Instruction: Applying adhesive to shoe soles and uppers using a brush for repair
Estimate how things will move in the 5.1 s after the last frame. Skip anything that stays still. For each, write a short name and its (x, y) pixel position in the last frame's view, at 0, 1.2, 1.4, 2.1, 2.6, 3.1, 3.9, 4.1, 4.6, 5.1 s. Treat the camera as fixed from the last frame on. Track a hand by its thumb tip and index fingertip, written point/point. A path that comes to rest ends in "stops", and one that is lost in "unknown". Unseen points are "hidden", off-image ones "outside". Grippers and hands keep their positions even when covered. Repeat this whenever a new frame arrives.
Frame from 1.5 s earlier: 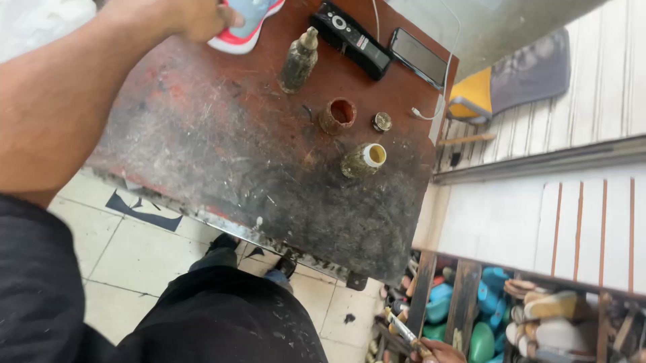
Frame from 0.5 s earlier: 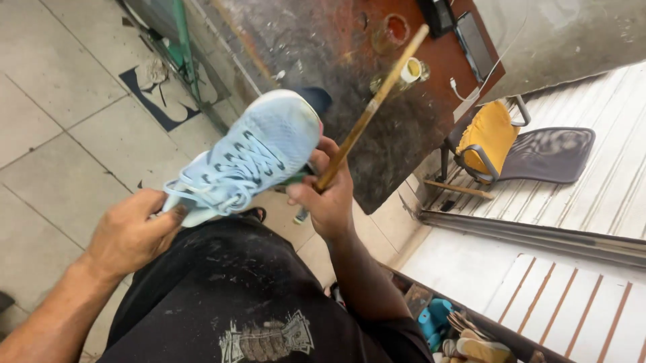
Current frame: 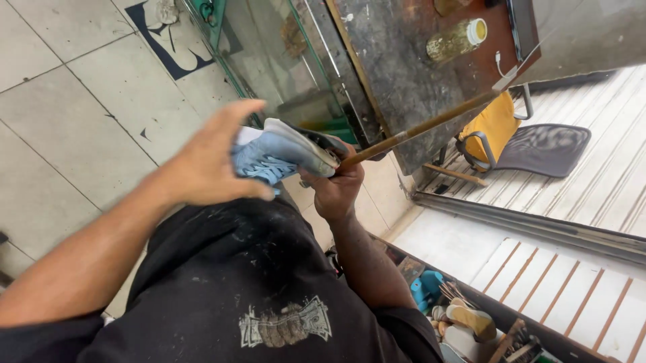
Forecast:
light blue sneaker: (288, 153) (398, 22) (389, 17) (390, 0) outside outside outside outside (400, 1) (394, 1)
long wooden-handled brush: (414, 131) (617, 86) (622, 71) outside outside outside (569, 80) (599, 82) (554, 95) (547, 102)
left hand: (267, 188)/(266, 111) (413, 100)/(424, 42) (423, 102)/(419, 47) (437, 86)/(424, 70) (453, 88)/(435, 76) (471, 38)/(464, 26) (428, 17)/outside (422, 24)/(443, 3) (413, 28)/(429, 9) (408, 35)/(424, 16)
right hand: (300, 164)/(324, 142) (576, 68)/(567, 66) (574, 61)/(566, 54) (562, 28)/(555, 30) (536, 12)/(535, 17) (554, 1)/outside (556, 57)/(557, 58) (573, 70)/(576, 65) (464, 56)/(477, 57) (459, 55)/(469, 59)

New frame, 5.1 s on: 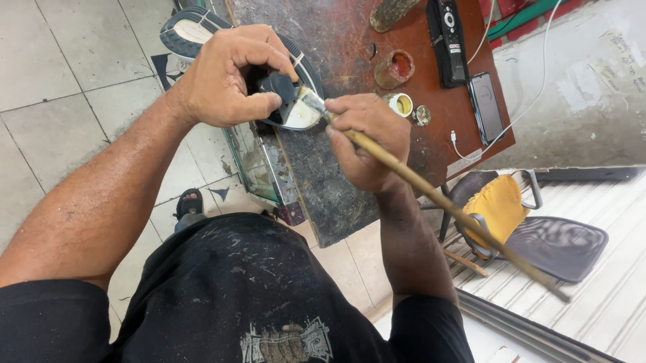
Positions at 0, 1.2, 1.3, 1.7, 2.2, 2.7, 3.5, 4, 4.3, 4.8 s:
light blue sneaker: (252, 63) (229, 65) (229, 63) (232, 67) (233, 67) (236, 65) stops
long wooden-handled brush: (429, 190) (404, 183) (396, 193) (390, 194) (406, 195) (416, 171) (376, 173) (393, 206) (391, 181) (387, 194)
left hand: (275, 98)/(293, 81) (267, 116)/(283, 100) (263, 118)/(283, 101) (261, 122)/(279, 102) (259, 121)/(279, 101) (260, 123)/(278, 101) (262, 121)/(275, 101) (260, 119)/(279, 99) stops
right hand: (329, 124)/(334, 129) (320, 132)/(322, 135) (314, 133)/(318, 138) (317, 147)/(315, 152) (334, 138)/(337, 144) (330, 128)/(334, 132) (313, 143)/(315, 147) (311, 154)/(311, 162) (333, 137)/(337, 142) (314, 131)/(316, 135)

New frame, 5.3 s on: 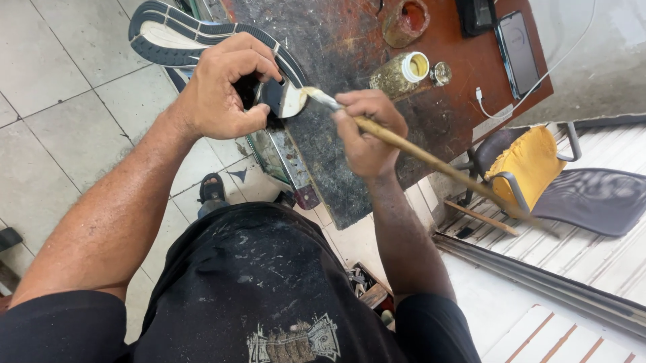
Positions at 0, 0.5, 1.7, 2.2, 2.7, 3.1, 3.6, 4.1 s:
light blue sneaker: (217, 45) (218, 45) (178, 80) (197, 243) (215, 245) (212, 257) (211, 268) (210, 267)
long wooden-handled brush: (424, 157) (431, 167) outside (525, 68) (583, 102) (440, 215) (414, 210) (416, 213)
left hand: (259, 107)/(276, 82) (263, 104)/(279, 80) (180, 81)/(181, 30) (233, 207)/(256, 191) (253, 220)/(270, 202) (243, 247)/(270, 211) (243, 262)/(273, 219) (243, 257)/(270, 217)
right hand: (335, 109)/(341, 115) (333, 115)/(338, 123) (495, 52)/(502, 46) (508, 58)/(504, 58) (608, 93)/(576, 65) (374, 210)/(379, 202) (337, 224)/(341, 214) (334, 227)/(339, 217)

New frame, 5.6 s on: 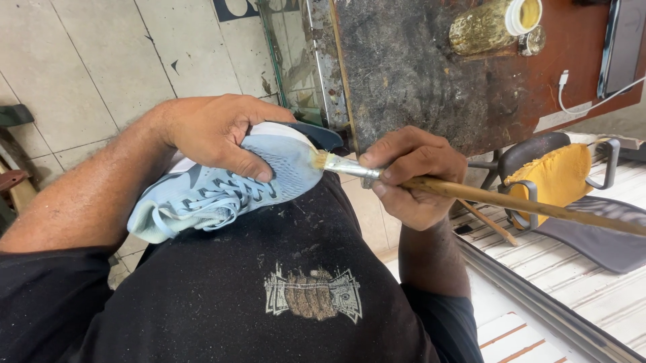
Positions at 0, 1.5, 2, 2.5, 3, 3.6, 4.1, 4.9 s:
light blue sneaker: (230, 184) (258, 155) (259, 156) (256, 157) (259, 162) (260, 162) (262, 160) (257, 149)
long wooden-handled brush: (482, 197) (463, 197) (464, 209) (464, 222) (463, 214) (459, 157) (461, 185) (418, 65)
left hand: (266, 181)/(299, 154) (280, 205)/(297, 131) (276, 206)/(299, 132) (276, 208)/(300, 129) (280, 213)/(303, 133) (282, 215)/(305, 133) (282, 212)/(303, 134) (280, 200)/(303, 106)
right hand: (375, 184)/(384, 181) (357, 177)/(369, 175) (363, 184)/(371, 190) (363, 189)/(369, 201) (364, 189)/(375, 191) (356, 166)/(373, 158) (360, 173)/(375, 172) (338, 158)/(339, 143)

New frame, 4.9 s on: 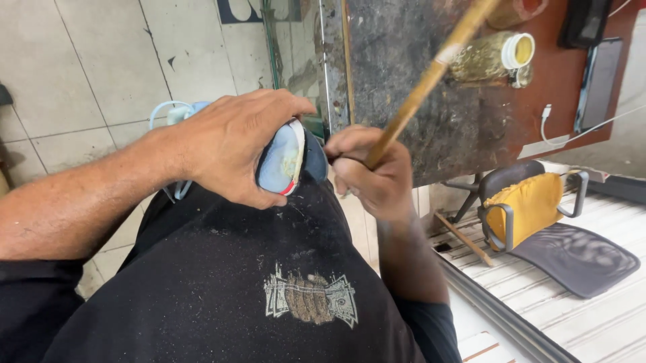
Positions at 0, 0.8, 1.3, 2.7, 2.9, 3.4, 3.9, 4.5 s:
light blue sneaker: (262, 151) (243, 149) (230, 153) (226, 139) stops
long wooden-handled brush: (424, 86) (363, 85) (367, 94) (497, 120) (488, 187) (460, 210) (455, 213) (443, 239)
left hand: (280, 203)/(310, 114) (297, 198)/(314, 120) (305, 188)/(307, 115) (288, 188)/(297, 100) (290, 186)/(297, 99) (293, 185)/(295, 100) (292, 185)/(296, 103) (295, 185)/(298, 105)
right hand: (340, 166)/(344, 152) (310, 174)/(320, 155) (312, 172)/(325, 153) (447, 126)/(408, 132) (481, 191)/(422, 165) (334, 161)/(357, 163) (325, 160)/(348, 163) (325, 182)/(341, 188)

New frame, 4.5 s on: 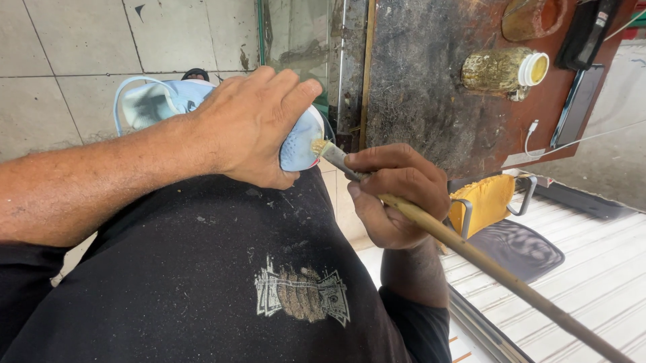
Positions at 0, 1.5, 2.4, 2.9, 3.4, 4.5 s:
light blue sneaker: (230, 121) (232, 120) (259, 113) (273, 149) (282, 115) (298, 111)
long wooden-handled brush: (469, 252) (485, 216) (605, 213) outside outside outside
left hand: (302, 176)/(315, 91) (300, 176)/(314, 88) (267, 159)/(314, 73) (273, 175)/(336, 124) (279, 155)/(323, 68) (296, 161)/(329, 79)
right hand: (349, 181)/(367, 190) (376, 156)/(399, 170) (592, 196)/(599, 189) (596, 117)/(599, 113) (599, 95)/(606, 96) (615, 89)/(618, 95)

